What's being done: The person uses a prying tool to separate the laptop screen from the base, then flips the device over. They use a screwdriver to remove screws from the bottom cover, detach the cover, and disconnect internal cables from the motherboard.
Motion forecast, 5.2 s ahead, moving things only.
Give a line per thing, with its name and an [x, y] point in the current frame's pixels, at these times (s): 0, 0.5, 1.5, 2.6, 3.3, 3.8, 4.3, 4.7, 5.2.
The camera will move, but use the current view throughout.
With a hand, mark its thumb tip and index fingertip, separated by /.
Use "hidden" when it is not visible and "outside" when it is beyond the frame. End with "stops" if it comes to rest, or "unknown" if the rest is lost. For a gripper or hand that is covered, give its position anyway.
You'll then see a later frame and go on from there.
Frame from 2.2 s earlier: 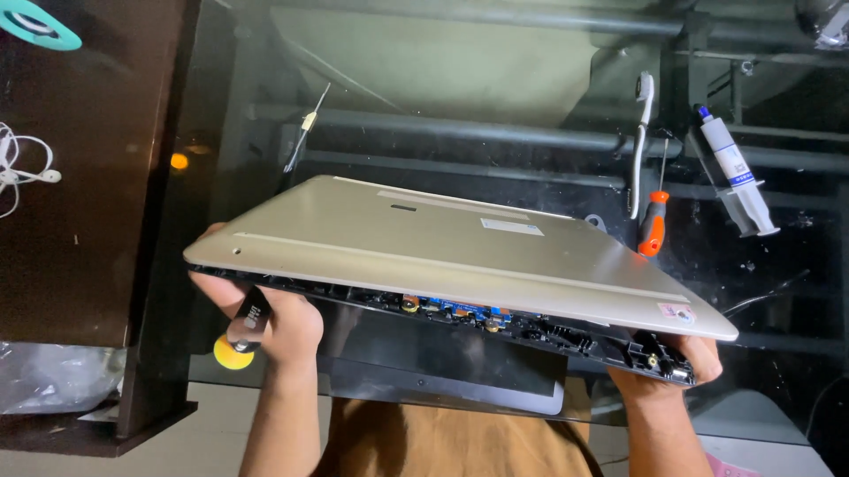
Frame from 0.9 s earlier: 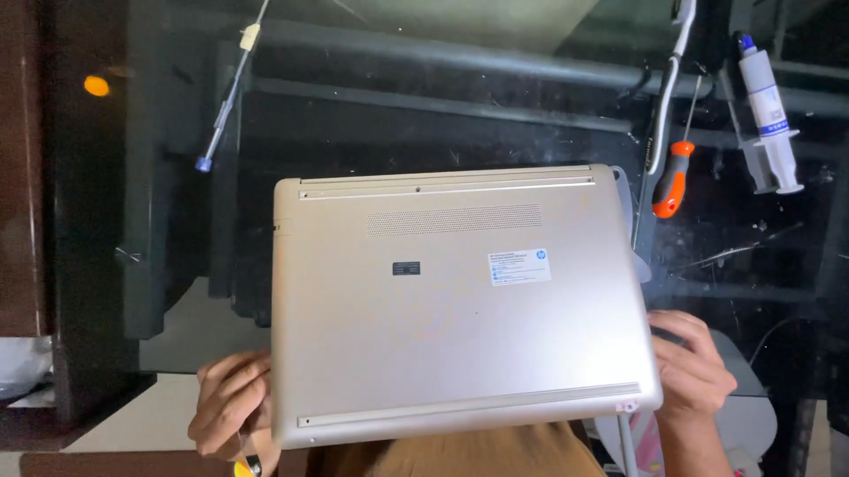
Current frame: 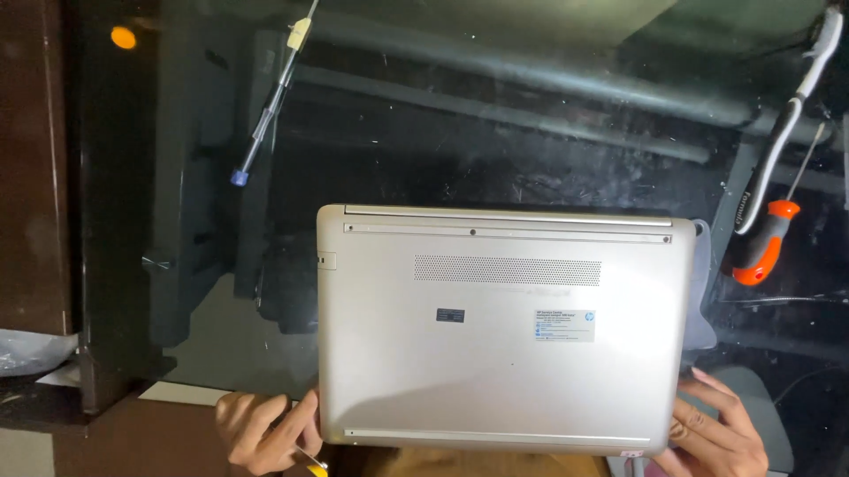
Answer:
silver laptop: [501, 329] [511, 308] outside stops
silver laptop bottom cover: [501, 329] [511, 308] outside stops
metal pry tool with yellow ends: [310, 462] [317, 424] [298, 223] hidden [282, 439] stops
thin precision screwdriver with blue cap and tape: [276, 95] [276, 95] [276, 95] [446, 209] [503, 192] [525, 203] [493, 231] hidden hidden
left hand: [293, 413]/[314, 396] [339, 378]/[308, 365] [304, 273]/[270, 224] [425, 188]/[441, 175] [498, 178]/[513, 193] [559, 209]/[521, 213] [529, 196]/[484, 196] [448, 126]/[451, 237] [444, 128]/[458, 230]
right hand: [643, 433]/[649, 415] [643, 407]/[661, 384] [698, 404]/[709, 391] [714, 356]/[708, 357] [706, 353]/[702, 356] [705, 353]/[699, 355] [696, 355]/[696, 353] [690, 359]/[691, 356] [694, 358]/[690, 358]

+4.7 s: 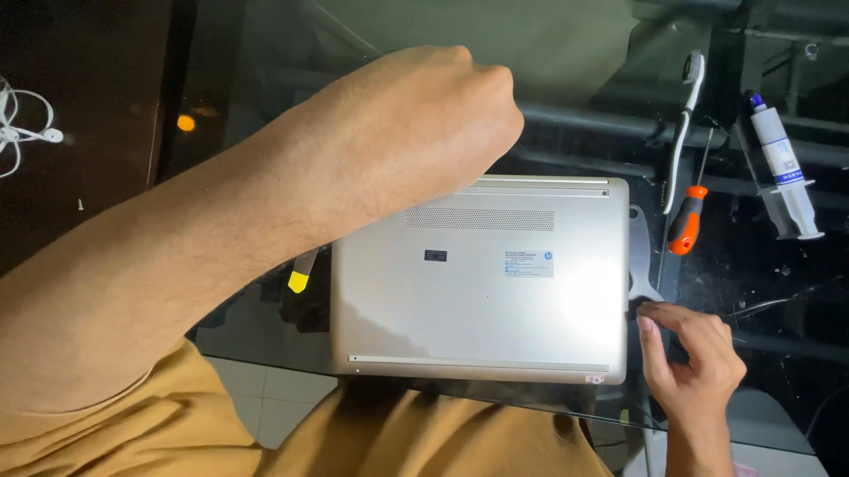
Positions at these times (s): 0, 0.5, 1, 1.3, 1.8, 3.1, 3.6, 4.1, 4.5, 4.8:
thin precision screwdriver with blue cap and tape: hidden hidden hidden hidden hidden [455, 152] [458, 127] [457, 132] [461, 117] [458, 113]
left hand: [410, 105]/[414, 168] [408, 107]/[419, 167] [403, 117]/[418, 179] [421, 122]/[430, 181] [430, 109]/[441, 163] [449, 49]/[446, 102] [428, 43]/[442, 77] [427, 48]/[441, 89] [412, 31]/[418, 81] [457, 71]/[371, 75]
right hand: [646, 318]/[646, 316] [648, 316]/[646, 317] [650, 316]/[646, 319] [649, 316]/[646, 319] [648, 314]/[646, 319] [492, 350]/[495, 307] [488, 331]/[493, 287] [488, 329]/[496, 288] [485, 342]/[506, 292] [524, 321]/[538, 282]

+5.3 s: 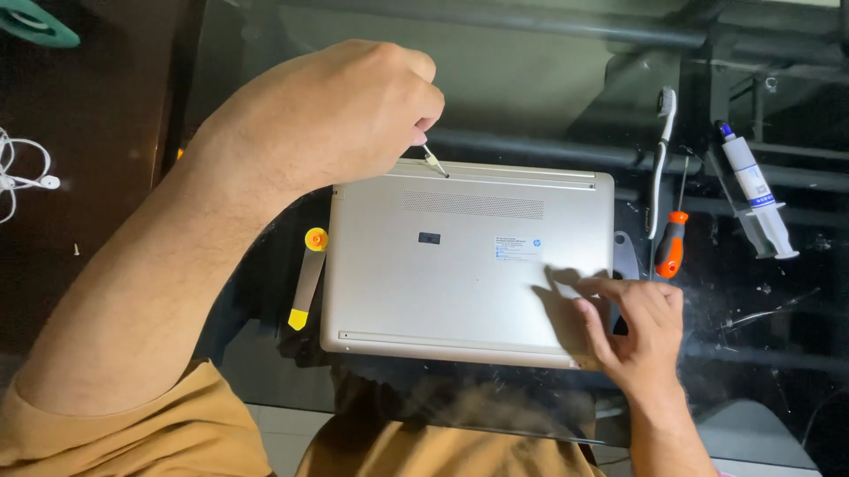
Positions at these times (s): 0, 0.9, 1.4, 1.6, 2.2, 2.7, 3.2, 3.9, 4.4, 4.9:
thin precision screwdriver with blue cap and tape: [428, 154] hidden hidden hidden hidden hidden hidden [452, 171] [588, 211] [605, 245]
left hand: [382, 115]/[376, 150] [405, 118]/[436, 158] [403, 108]/[435, 155] [402, 110]/[439, 153] [409, 97]/[428, 150] [411, 110]/[440, 148] [404, 111]/[438, 154] [392, 117]/[433, 138] [585, 186]/[507, 172] [588, 233]/[543, 225]
right hand: [581, 299]/[586, 291] [599, 286]/[597, 288] [603, 286]/[599, 290] [607, 286]/[602, 291] [603, 287]/[598, 291] [602, 293]/[600, 298] [609, 296]/[605, 308] [611, 301]/[604, 313] [612, 288]/[620, 268] [655, 296]/[658, 292]

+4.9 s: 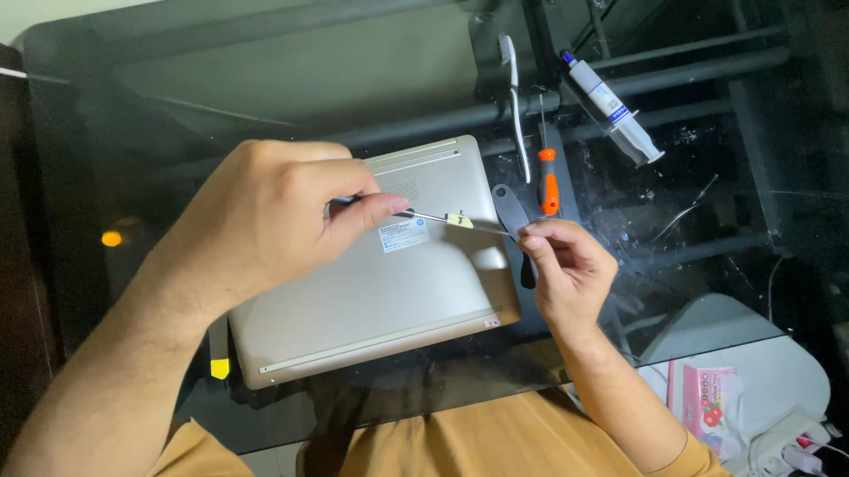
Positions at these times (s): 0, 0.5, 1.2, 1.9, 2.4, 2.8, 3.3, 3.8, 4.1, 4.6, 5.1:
thin precision screwdriver with blue cap and tape: [422, 215] [418, 254] [406, 149] [441, 135] [458, 152] [460, 145] [461, 143] [459, 135] [462, 144] stops
left hand: [400, 209]/[358, 214] [409, 255]/[369, 263] [384, 157]/[362, 161] [398, 85]/[416, 115] [499, 73]/[487, 91] [467, 81]/[474, 94] [478, 72]/[476, 84] [488, 58]/[464, 78] [489, 62]/[459, 81] [484, 56]/[446, 72] [496, 69]/[446, 78]
right hand: [524, 239]/[527, 234] [458, 258]/[465, 251] [466, 238]/[487, 164] [463, 242]/[482, 170] [462, 247]/[479, 175] stops

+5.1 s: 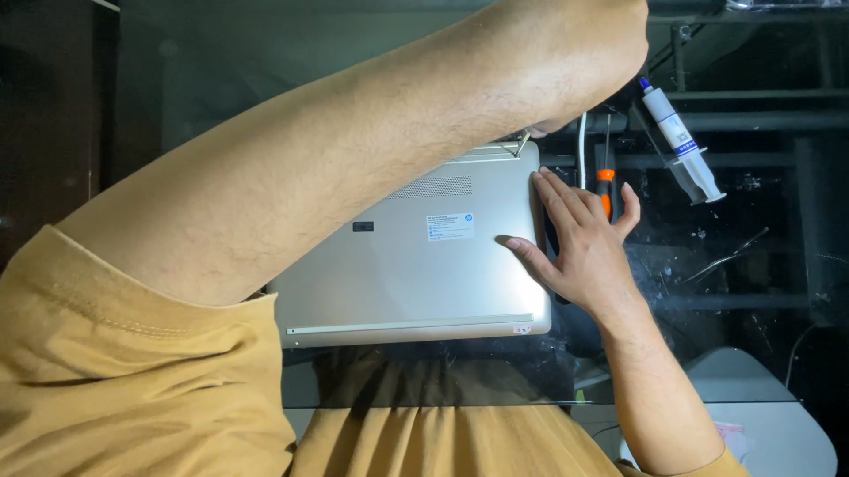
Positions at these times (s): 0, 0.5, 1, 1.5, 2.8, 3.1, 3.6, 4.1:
silver laptop: [409, 244] [409, 244] [409, 244] [409, 244] [409, 244] [409, 244] [398, 239] [397, 224]
silver laptop bottom cover: [409, 244] [409, 244] [409, 244] [409, 244] [409, 244] [409, 244] [401, 239] [412, 224]
thin precision screwdriver with blue cap and tape: [524, 140] [526, 136] [526, 142] [485, 130] [488, 144] [473, 136] [243, 136] [136, 146]
left hand: [581, 72]/[532, 72] [590, 80]/[527, 73] [586, 94]/[507, 80] [480, 123]/[416, 113] [451, 156]/[448, 162] [428, 146]/[418, 168] [282, 178]/[257, 187] [235, 190]/[190, 202]
right hand: [507, 241]/[536, 181] [509, 241]/[538, 180] [508, 241]/[538, 179] [525, 210]/[544, 174] [520, 225]/[542, 189] [522, 225]/[546, 189] [483, 241]/[534, 188] [529, 230]/[577, 204]

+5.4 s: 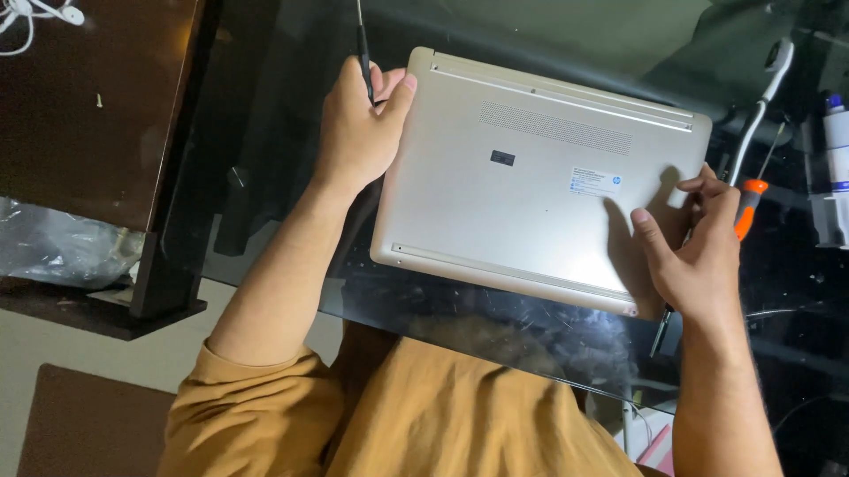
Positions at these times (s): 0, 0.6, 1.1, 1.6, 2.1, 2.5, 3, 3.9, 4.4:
silver laptop: [541, 183] [561, 188] [581, 191] [593, 194] [611, 215] [643, 239] stops
silver laptop bottom cover: [541, 183] [544, 187] [545, 191] [534, 191] [564, 194] [707, 137] [709, 76] outside outside
thin precision screwdriver with blue cap and tape: [362, 46] [393, 55] [369, 44] [583, 289] [641, 347] outside hidden hidden outside
left hand: [406, 80]/[379, 96] [425, 124]/[386, 131] [423, 115]/[387, 108] [548, 322]/[537, 275] [589, 304]/[561, 301] [759, 147]/[735, 162] unknown
right hand: [641, 218]/[687, 191] [691, 264]/[709, 245] [707, 237]/[733, 229] [708, 234]/[727, 229] [739, 229]/[731, 210] [729, 227]/[728, 213] [766, 197]/[820, 178] [791, 82]/[796, 58] [753, 82]/[739, 70]

